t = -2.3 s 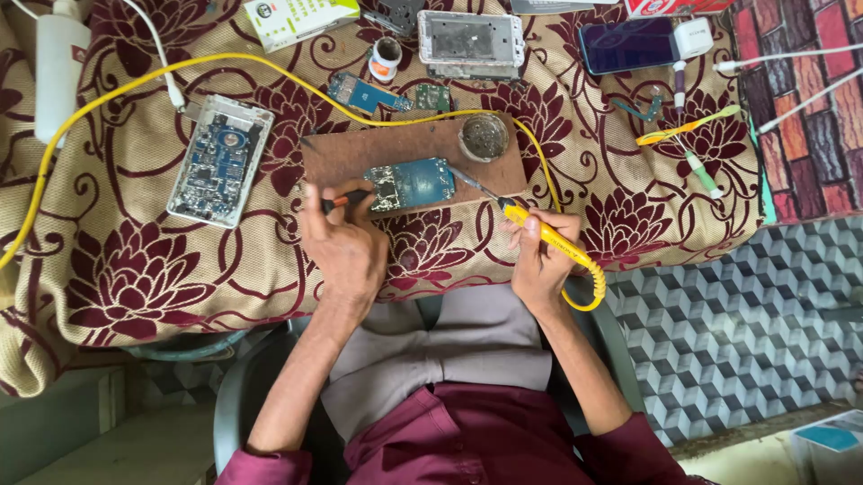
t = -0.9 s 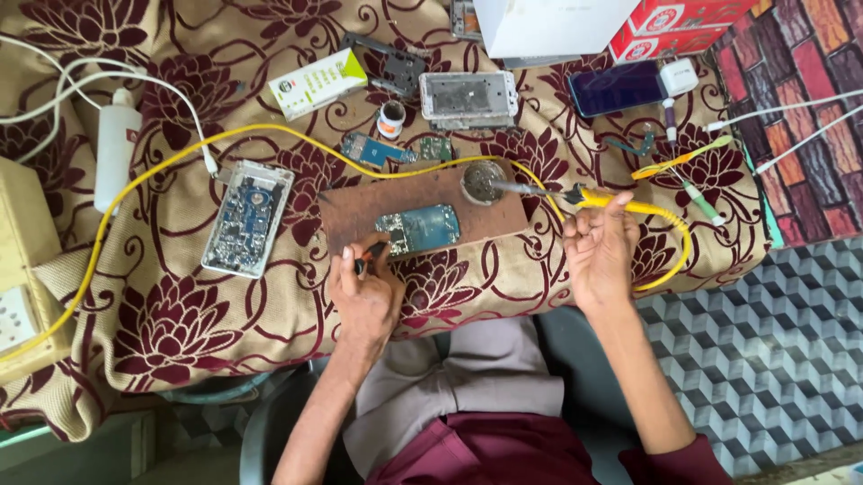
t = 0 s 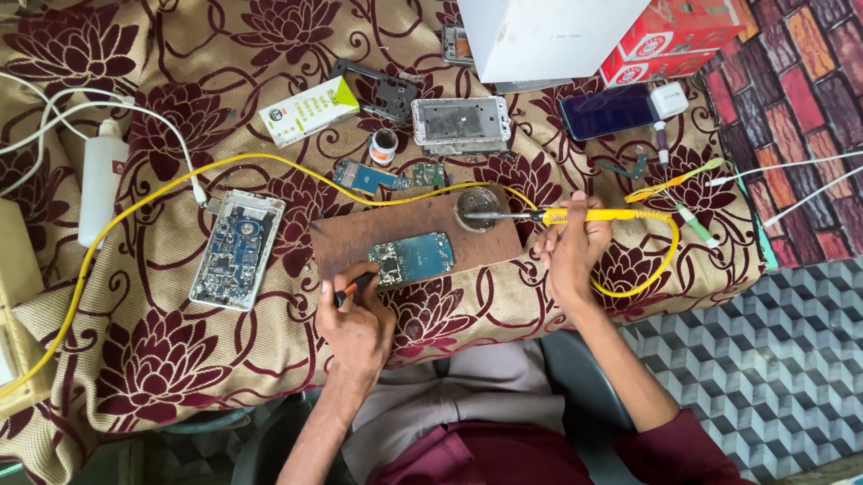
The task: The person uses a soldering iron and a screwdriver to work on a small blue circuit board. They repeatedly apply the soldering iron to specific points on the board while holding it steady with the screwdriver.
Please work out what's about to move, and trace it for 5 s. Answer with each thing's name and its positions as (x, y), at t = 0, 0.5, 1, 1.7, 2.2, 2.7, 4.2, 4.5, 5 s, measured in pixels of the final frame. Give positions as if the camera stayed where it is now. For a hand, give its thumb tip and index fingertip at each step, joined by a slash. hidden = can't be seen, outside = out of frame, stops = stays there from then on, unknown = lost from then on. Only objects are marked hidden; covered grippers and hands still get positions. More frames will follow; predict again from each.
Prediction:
yellow soldering iron: (561, 216) (561, 211) (569, 196) (557, 204) (548, 219) (549, 217) (537, 250) (561, 261) (544, 265)
small round metal tin: (477, 209) (477, 209) (480, 207) (475, 218) stops
left hand: (367, 277)/(334, 264) (368, 272)/(333, 271) (369, 274)/(331, 275) (367, 273)/(331, 273) (365, 273)/(324, 272) (362, 274)/(325, 272) (360, 283)/(316, 264) (363, 287)/(336, 266) (357, 278)/(319, 259)
right hand: (578, 198)/(564, 213) (576, 191)/(565, 207) (586, 180)/(574, 198) (573, 185)/(561, 203) (567, 200)/(556, 218) (566, 204)/(558, 219) (565, 245)/(540, 241) (593, 252)/(572, 254) (579, 262)/(559, 258)

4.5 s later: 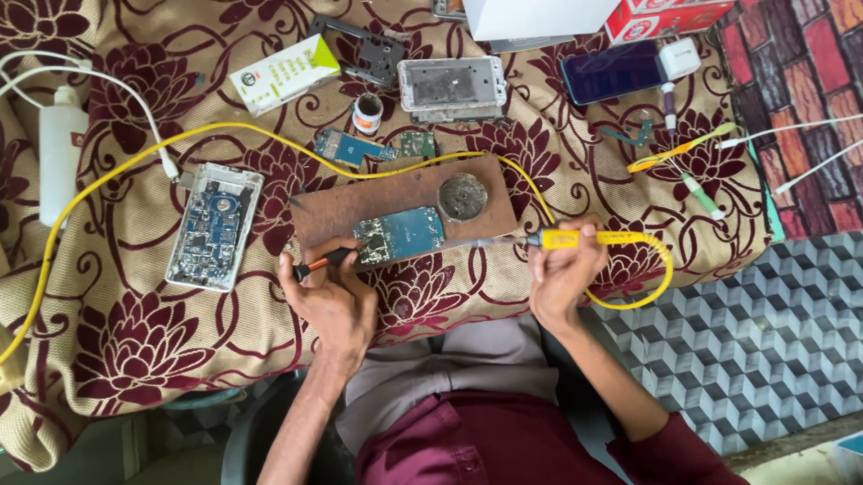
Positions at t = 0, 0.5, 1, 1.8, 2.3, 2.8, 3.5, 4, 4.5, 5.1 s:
yellow soldering iron: (557, 238) (538, 242) (539, 242) (534, 246) (531, 248) (532, 249) (530, 248) (533, 243) stops
left hand: (346, 266)/(313, 246) (340, 257)/(295, 238) (334, 258)/(275, 251) (334, 265)/(272, 253) (337, 266)/(278, 248) (335, 263)/(293, 246) (339, 267)/(281, 258) (341, 267)/(337, 254) (344, 266)/(323, 241) (346, 274)/(299, 270)
right hand: (591, 230)/(568, 231) (576, 239)/(555, 234) (578, 239)/(554, 235) (571, 239)/(550, 237) (568, 238)/(548, 238) (570, 242)/(550, 240) (554, 234)/(546, 245) (557, 228)/(548, 241) stops

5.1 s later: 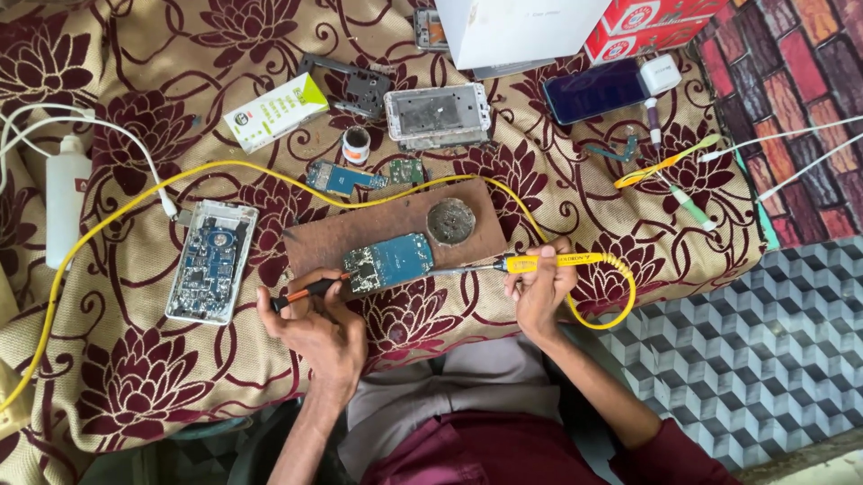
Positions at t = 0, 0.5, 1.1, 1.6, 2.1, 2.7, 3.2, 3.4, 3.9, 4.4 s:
yellow soldering iron: (522, 264) (525, 263) (524, 263) (521, 263) (517, 261) (521, 257) (517, 260) (517, 259) (518, 263) (469, 283)
left hand: (334, 306)/(283, 308) (330, 305)/(265, 305) (331, 304)/(285, 279) (326, 296)/(251, 302) (326, 298)/(259, 302) (327, 299)/(264, 306) (328, 300)/(274, 314) (330, 293)/(273, 281) (327, 295)/(268, 295) (328, 291)/(263, 285)
right hand: (546, 250)/(532, 259) (554, 250)/(539, 256) (551, 252)/(538, 259) (550, 251)/(536, 258) (544, 245)/(533, 253) (552, 242)/(532, 245) (544, 246)/(530, 252) (543, 244)/(531, 251) (547, 249)/(530, 255) (495, 280)/(485, 274)

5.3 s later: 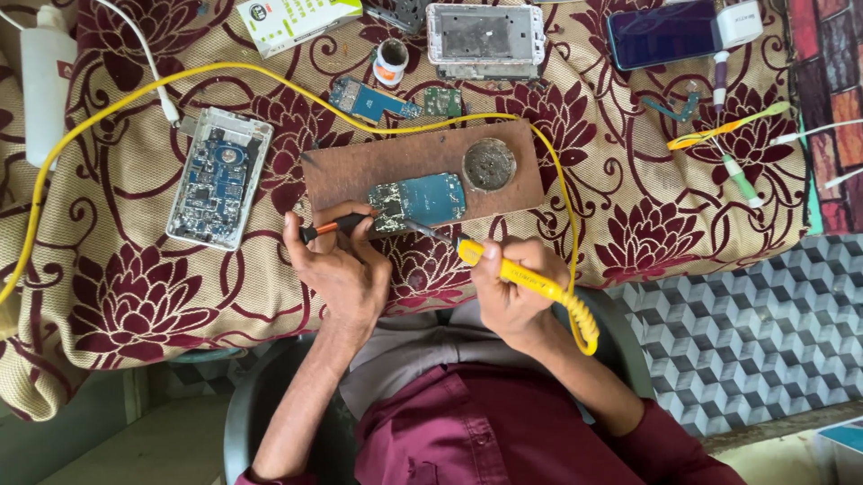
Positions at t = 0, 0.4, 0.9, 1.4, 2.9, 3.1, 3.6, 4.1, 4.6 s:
yellow soldering iron: (485, 257) (479, 235) (467, 241) (481, 238) (482, 193) (472, 182) (478, 169) (501, 177) (506, 186)
right hand: (483, 245)/(503, 264) (480, 212)/(503, 248) (450, 232)/(465, 230) (459, 215)/(485, 239) (465, 176)/(489, 196) (449, 180)/(472, 187) (462, 152)/(474, 175) (503, 155)/(498, 179) (515, 166)/(506, 186)

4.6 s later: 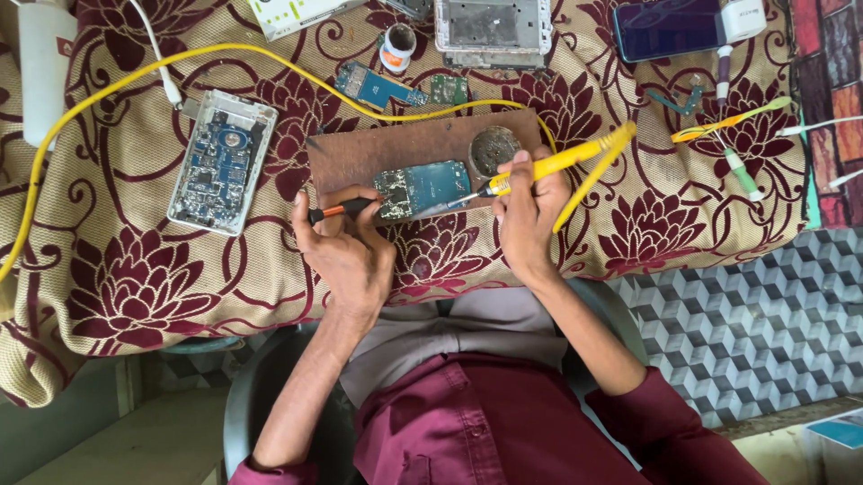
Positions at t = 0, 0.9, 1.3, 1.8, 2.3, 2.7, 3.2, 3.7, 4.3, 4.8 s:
yellow soldering iron: (511, 179) (603, 187) (587, 199) (555, 230) (548, 241) (546, 245) (543, 232) (549, 194) (555, 197) (555, 222)
left hand: (361, 218)/(311, 192) (355, 213)/(301, 215) (353, 216)/(293, 209) (350, 221)/(295, 209) (351, 224)/(295, 208) (351, 225)/(291, 208) (352, 217)/(292, 205) (362, 219)/(347, 208) (355, 217)/(301, 200) (353, 215)/(310, 204)
right hand: (520, 159)/(510, 179) (644, 185)/(612, 177) (625, 200)/(591, 193) (566, 231)/(572, 220) (550, 246)/(562, 234) (550, 254)/(566, 239) (548, 229)/(560, 217) (560, 174)/(572, 193) (570, 183)/(577, 198) (568, 215)/(580, 214)

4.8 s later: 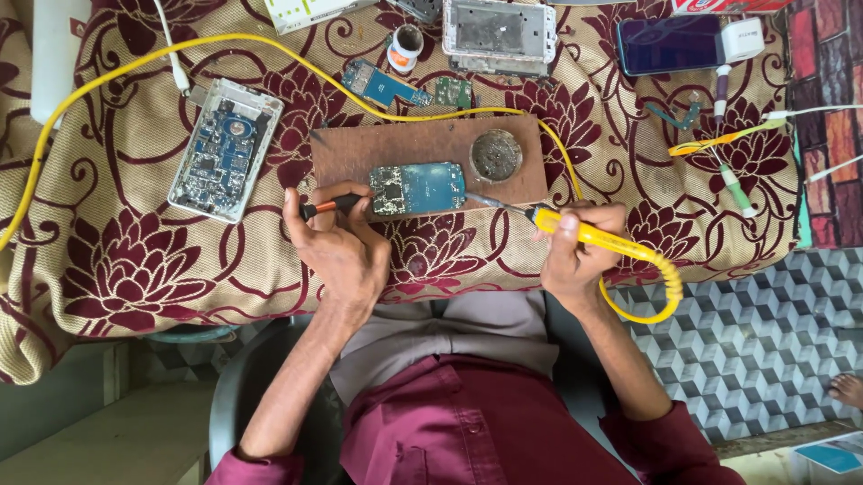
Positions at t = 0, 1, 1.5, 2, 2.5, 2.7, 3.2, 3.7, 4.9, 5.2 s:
left hand: (352, 206)/(309, 190) (353, 213)/(288, 185) (353, 215)/(288, 187) (353, 210)/(290, 186) (356, 212)/(291, 180) (358, 212)/(293, 183) (356, 207)/(297, 185) stops
right hand: (565, 216)/(578, 216) (577, 220)/(571, 212) (588, 218)/(574, 209) (588, 220)/(576, 213) (583, 223)/(575, 214) (581, 219)/(574, 211) (584, 223)/(576, 215) (569, 223)/(565, 217) (561, 248)/(572, 228) (578, 235)/(582, 219)

